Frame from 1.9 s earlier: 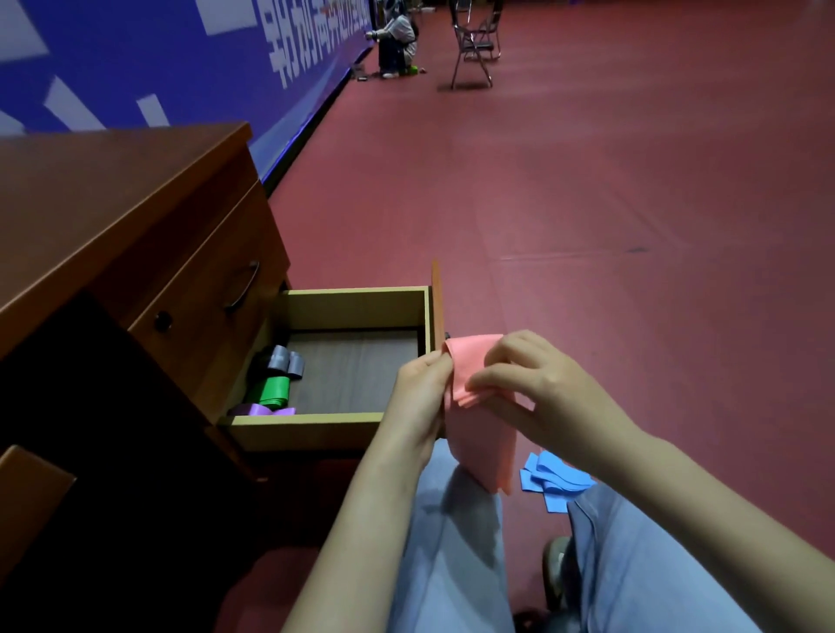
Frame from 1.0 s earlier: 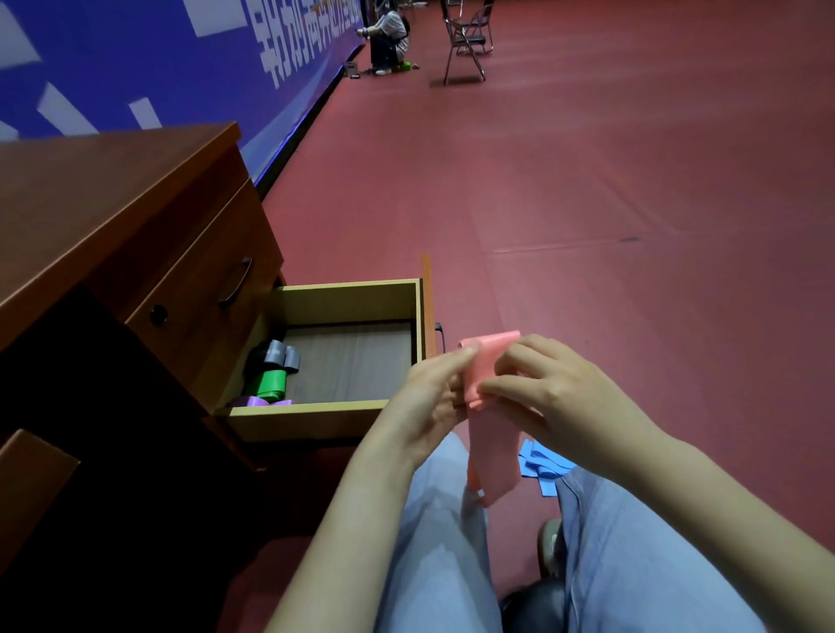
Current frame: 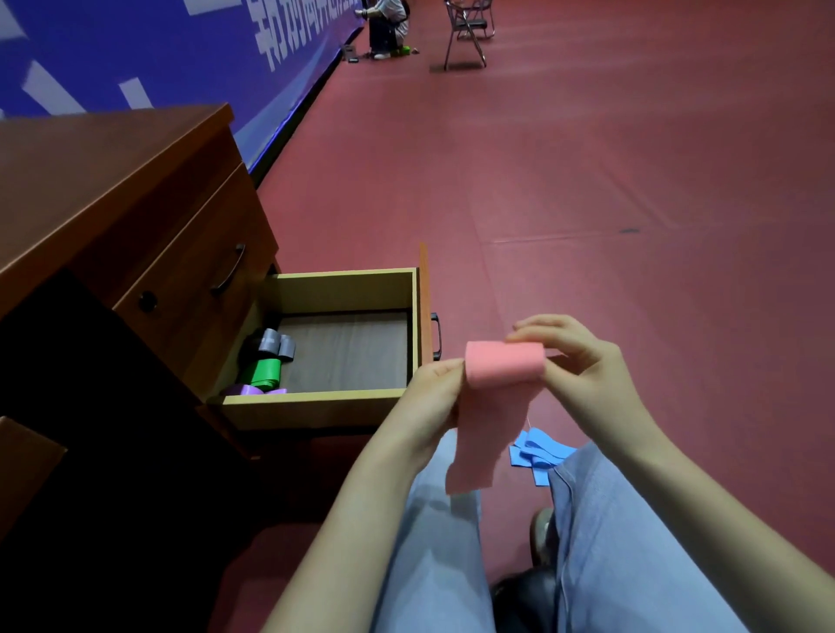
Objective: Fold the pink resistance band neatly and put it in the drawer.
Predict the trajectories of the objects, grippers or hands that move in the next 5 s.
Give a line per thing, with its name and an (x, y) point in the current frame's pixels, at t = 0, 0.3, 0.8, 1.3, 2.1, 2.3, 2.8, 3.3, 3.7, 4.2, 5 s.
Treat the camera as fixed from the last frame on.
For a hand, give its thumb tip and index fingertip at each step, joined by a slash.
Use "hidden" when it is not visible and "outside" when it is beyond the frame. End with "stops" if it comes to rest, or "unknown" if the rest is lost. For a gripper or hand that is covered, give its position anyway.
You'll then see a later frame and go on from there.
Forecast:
pink resistance band: (498, 395) (505, 404) (499, 391) (504, 369) (494, 420) (492, 420) (435, 370) (374, 344) (328, 313) (299, 310) (291, 316)
left hand: (500, 361)/(512, 372) (474, 349)/(501, 364) (482, 333)/(494, 332) (476, 317)/(492, 321) (468, 352)/(493, 369) (480, 376)/(484, 362) (422, 345)/(429, 339) (367, 349)/(368, 341) (319, 320)/(320, 318) (286, 308)/(281, 310) (275, 319)/(270, 306)
right hand: (518, 360)/(500, 350) (525, 392)/(493, 382) (532, 358)/(518, 335) (495, 368)/(479, 353) (508, 419)/(471, 403) (504, 422)/(473, 391) (451, 384)/(443, 375) (383, 350)/(385, 345) (336, 319)/(335, 318) (309, 318)/(306, 313) (312, 334)/(310, 329)

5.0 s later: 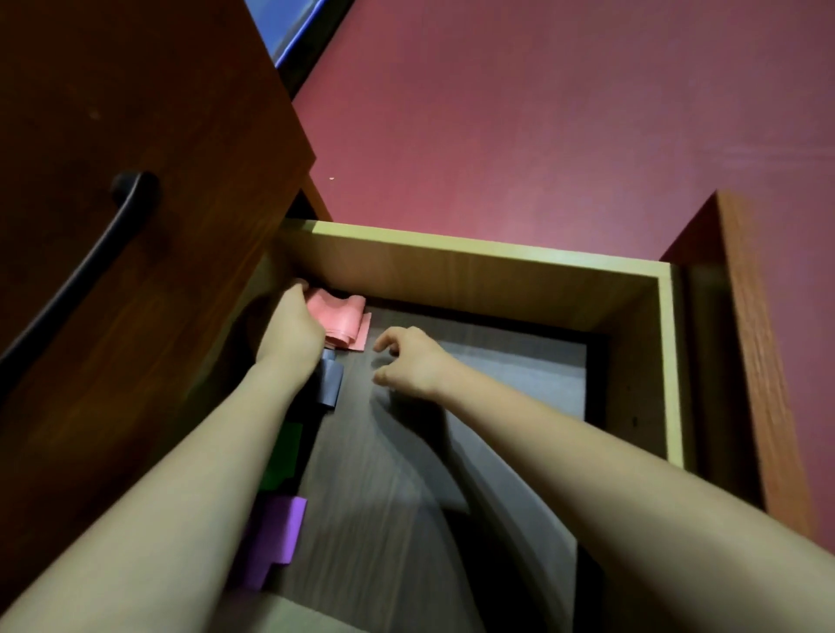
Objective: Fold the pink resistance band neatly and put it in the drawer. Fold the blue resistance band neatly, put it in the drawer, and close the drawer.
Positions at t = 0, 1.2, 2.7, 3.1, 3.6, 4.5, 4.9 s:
pink resistance band: (337, 318) (610, 523) hidden hidden hidden hidden hidden
left hand: (306, 317)/(301, 280) outside outside outside outside outside (822, 587)/outside
right hand: (375, 369)/(373, 345) outside outside outside outside outside outside

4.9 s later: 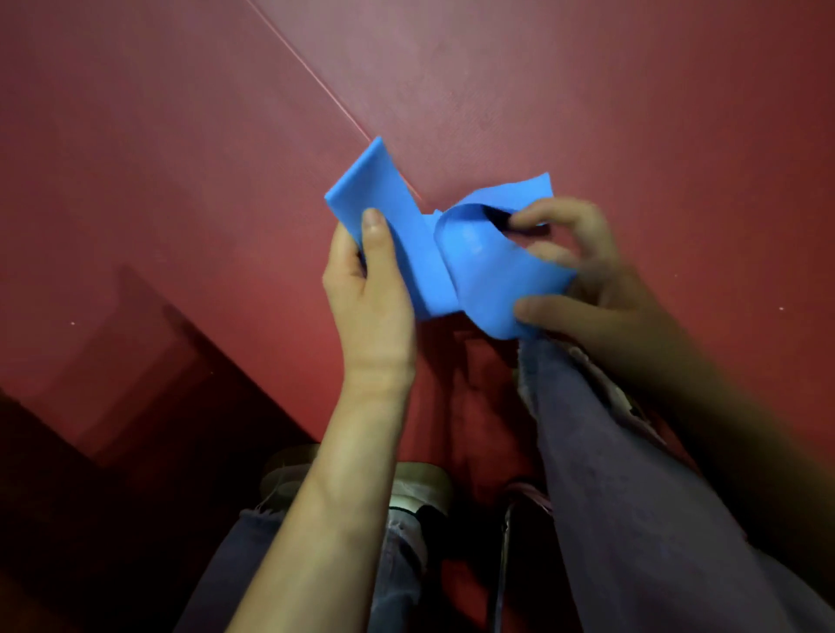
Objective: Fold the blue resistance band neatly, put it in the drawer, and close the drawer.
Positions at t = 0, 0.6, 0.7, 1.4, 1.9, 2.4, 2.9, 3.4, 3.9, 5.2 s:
blue resistance band: (431, 255) (494, 220) (502, 215) (503, 214) (405, 242) (381, 242) (379, 267) (338, 323) (160, 410) hidden
left hand: (370, 210)/(398, 227) (484, 210)/(521, 214) (488, 216)/(530, 218) (513, 213)/(544, 209) (370, 213)/(404, 203) (310, 159)/(368, 150) (339, 228)/(370, 227) (281, 294)/(316, 301) (104, 374)/(131, 392) unknown
right hand: (511, 311)/(514, 232) (529, 228)/(512, 221) (533, 216)/(528, 219) (521, 206)/(535, 193) (458, 277)/(464, 270) (434, 290)/(451, 300) (443, 224)/(446, 195) (428, 254)/(432, 246) (400, 203)/(386, 194) unknown

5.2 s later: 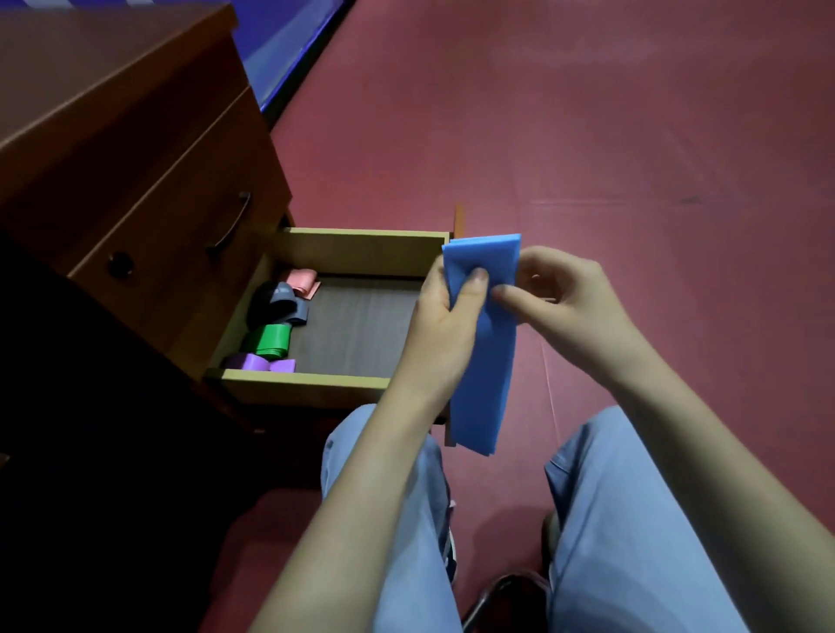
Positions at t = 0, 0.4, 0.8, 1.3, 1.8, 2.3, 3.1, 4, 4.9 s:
blue resistance band: (485, 339) (495, 410) (490, 399) (523, 443) (528, 479) (492, 448) (480, 469) (368, 383) (311, 372)
left hand: (482, 266)/(493, 258) (493, 336)/(510, 344) (488, 386)/(493, 363) (517, 374)/(511, 345) (450, 375)/(518, 395) (491, 404)/(496, 396) (442, 414)/(461, 415) (347, 372)/(345, 366) (286, 360)/(275, 369)
right hand: (489, 289)/(484, 274) (513, 363)/(502, 354) (536, 372)/(501, 330) (517, 402)/(512, 381) (535, 415)/(527, 419) (510, 427)/(496, 413) (496, 450)/(469, 456) (385, 385)/(382, 362) (320, 366)/(317, 359)

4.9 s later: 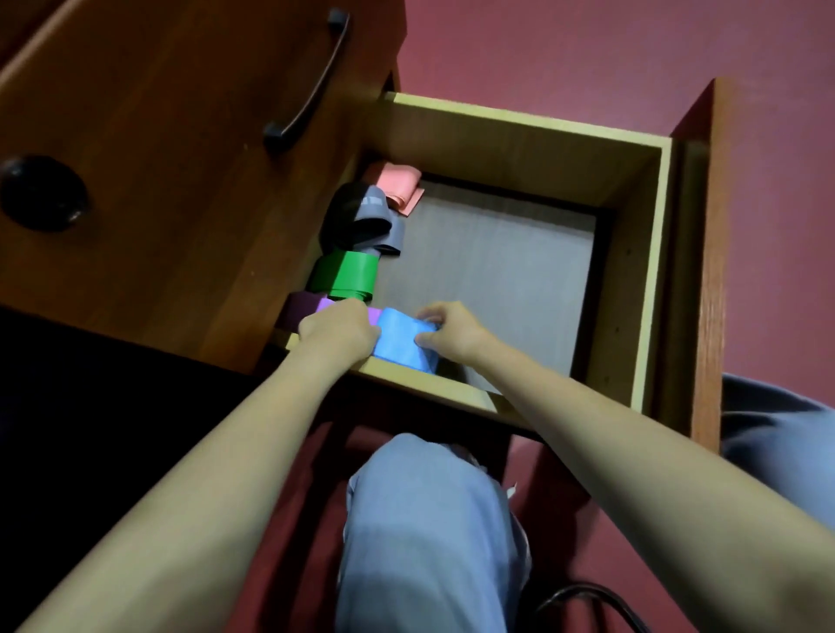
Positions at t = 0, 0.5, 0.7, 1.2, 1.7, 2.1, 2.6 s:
blue resistance band: (404, 339) (430, 349) (422, 353) (422, 353) (422, 353) hidden hidden
wooden drawer with black handle: (485, 268) (485, 268) (485, 280) (504, 282) (445, 266) (402, 219) (354, 250)
left hand: (374, 322)/(356, 327) (432, 349)/(419, 352) (571, 369)/(550, 369) (713, 417)/(664, 387) (552, 377)/(516, 295) (394, 324)/(367, 222) (307, 313)/(324, 225)
right hand: (419, 336)/(413, 319) (518, 318)/(505, 298) (644, 366)/(644, 302) (677, 342)/(711, 278) (531, 303)/(569, 250) (414, 323)/(412, 271) (410, 326)/(384, 279)

